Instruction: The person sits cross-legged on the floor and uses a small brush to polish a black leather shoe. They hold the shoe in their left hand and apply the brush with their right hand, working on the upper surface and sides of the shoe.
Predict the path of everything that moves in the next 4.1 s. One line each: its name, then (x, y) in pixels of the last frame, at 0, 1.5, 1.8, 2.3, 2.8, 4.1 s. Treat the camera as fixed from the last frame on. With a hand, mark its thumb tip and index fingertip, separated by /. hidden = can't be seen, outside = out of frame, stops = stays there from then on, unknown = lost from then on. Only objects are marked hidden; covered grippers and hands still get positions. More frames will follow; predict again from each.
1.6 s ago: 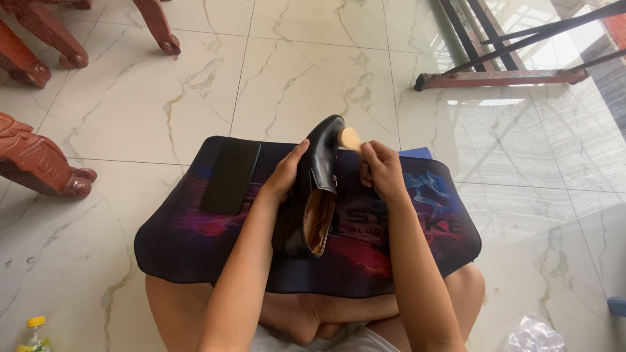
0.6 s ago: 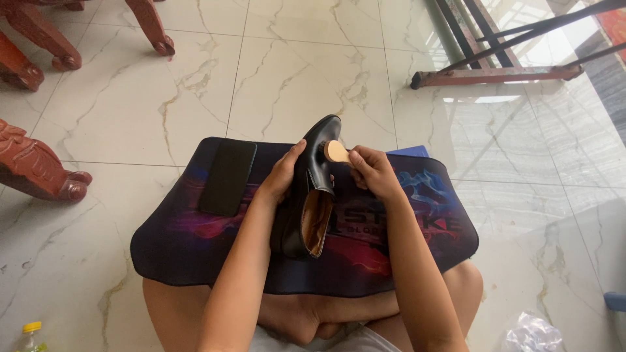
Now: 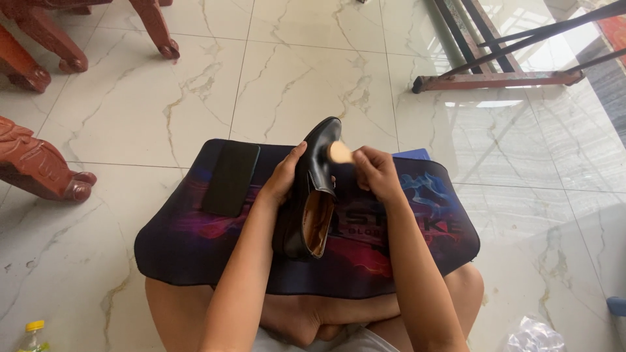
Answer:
small wooden shoe brush: (343, 154) (346, 149) (348, 146) (348, 148) (349, 144) (343, 170)

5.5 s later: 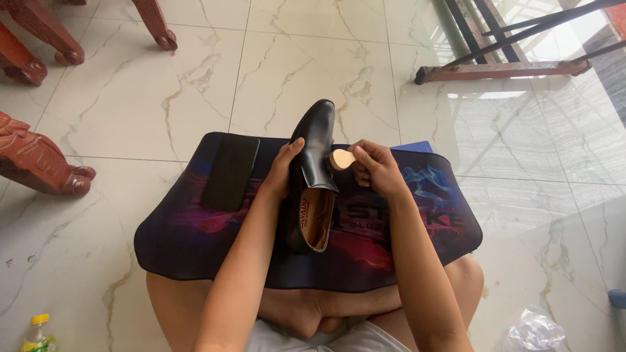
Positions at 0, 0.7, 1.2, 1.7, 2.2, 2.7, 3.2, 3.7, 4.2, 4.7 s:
small wooden shoe brush: (345, 158) (343, 161) (342, 160) (341, 161) (343, 147) (349, 141) (350, 135) (353, 134) (350, 136) (347, 142)
left hand: (305, 136)/(317, 132) (309, 139)/(322, 138) (304, 141)/(318, 141) (310, 144)/(319, 143) (320, 143)/(321, 142) (327, 138)/(323, 139) (324, 143)/(330, 139) (328, 142)/(331, 140) (316, 144)/(327, 145) (318, 146)/(329, 143)
right hand: (357, 147)/(349, 153) (353, 150)/(347, 160) (353, 151)/(350, 163) (352, 155)/(352, 168) (357, 143)/(353, 157) (363, 137)/(357, 151) (366, 136)/(357, 147) (367, 135)/(360, 147) (366, 136)/(359, 149) (361, 139)/(356, 152)

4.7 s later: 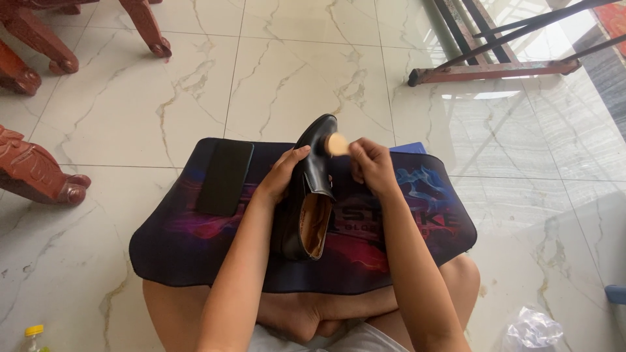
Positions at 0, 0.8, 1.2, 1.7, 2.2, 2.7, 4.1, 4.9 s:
black leather shoe: (309, 189) (309, 188) (310, 188) (307, 192) (306, 193) (307, 189) (305, 155) (304, 156)
small wooden shoe brush: (340, 146) (344, 141) (334, 159) (341, 165) (344, 144) (339, 148) (331, 171) (331, 172)
left hand: (311, 150)/(322, 147) (311, 151)/(321, 147) (300, 139)/(308, 140) (307, 147)/(319, 138) (307, 146)/(321, 139) (299, 144)/(307, 139) (280, 150)/(293, 126) (281, 151)/(292, 129)
right hand: (354, 142)/(349, 155) (358, 139)/(353, 155) (345, 154)/(344, 166) (352, 155)/(351, 171) (358, 141)/(352, 158) (354, 144)/(350, 157) (343, 159)/(344, 173) (344, 159)/(343, 172)

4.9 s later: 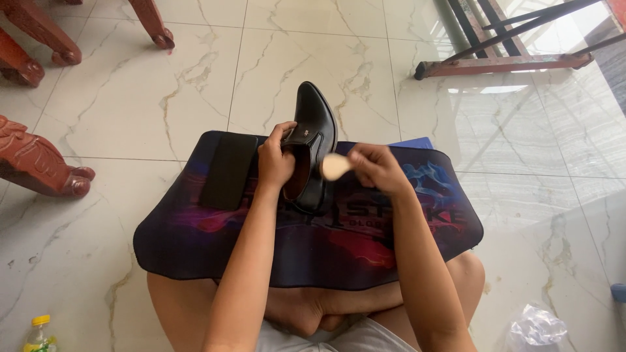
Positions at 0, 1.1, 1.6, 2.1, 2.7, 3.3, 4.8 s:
black leather shoe: (311, 149) (313, 149) (313, 150) (314, 150) (314, 148) (314, 149) (318, 173)
small wooden shoe brush: (338, 166) (342, 141) (336, 161) (343, 140) (342, 143) (344, 138) (350, 148)
left hand: (287, 144)/(299, 121) (292, 144)/(300, 122) (292, 145)/(301, 123) (291, 145)/(302, 123) (292, 144)/(301, 121) (293, 145)/(302, 121) (287, 166)/(315, 143)
right hand: (352, 153)/(350, 166) (360, 136)/(357, 155) (350, 148)/(352, 167) (362, 136)/(357, 156) (360, 136)/(356, 156) (364, 134)/(359, 153) (366, 136)/(365, 153)

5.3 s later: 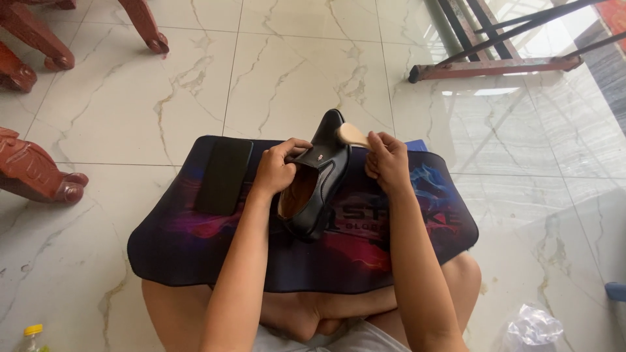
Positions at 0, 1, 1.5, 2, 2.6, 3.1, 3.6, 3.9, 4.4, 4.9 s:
black leather shoe: (317, 176) (320, 177) (324, 176) (327, 168) (316, 193) (317, 197) stops
small wooden shoe brush: (354, 136) (347, 147) (337, 148) (340, 143) (342, 144) (339, 153) (338, 156) (340, 154) (343, 143) (336, 157)
left hand: (285, 169)/(313, 146) (295, 169)/(316, 148) (315, 166)/(315, 146) (309, 156)/(306, 127) (304, 147)/(310, 139) (315, 151)/(315, 138) (316, 152)/(314, 141) (316, 154)/(315, 140) (315, 153)/(317, 129) (316, 152)/(318, 128)
right hand: (374, 131)/(368, 146) (364, 137)/(362, 152) (355, 145)/(354, 156) (352, 150)/(352, 163) (355, 146)/(349, 157) (351, 149)/(348, 159) (351, 150)/(347, 156) (353, 149)/(350, 156) (356, 142)/(351, 149) (348, 150)/(346, 156)

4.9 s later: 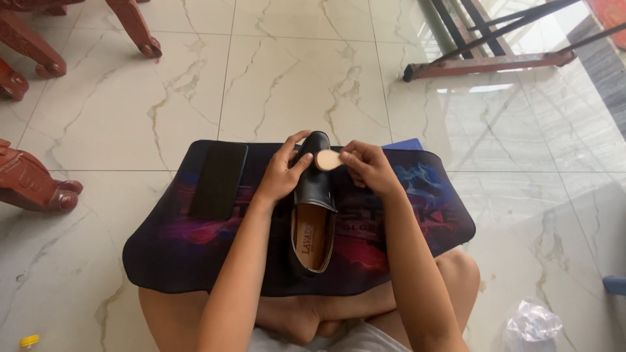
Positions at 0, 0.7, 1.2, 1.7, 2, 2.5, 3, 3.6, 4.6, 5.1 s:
small wooden shoe brush: (332, 159) (338, 145) (337, 152) (332, 163) (334, 162) (333, 168) (333, 167) (331, 170) (331, 160) (336, 149)

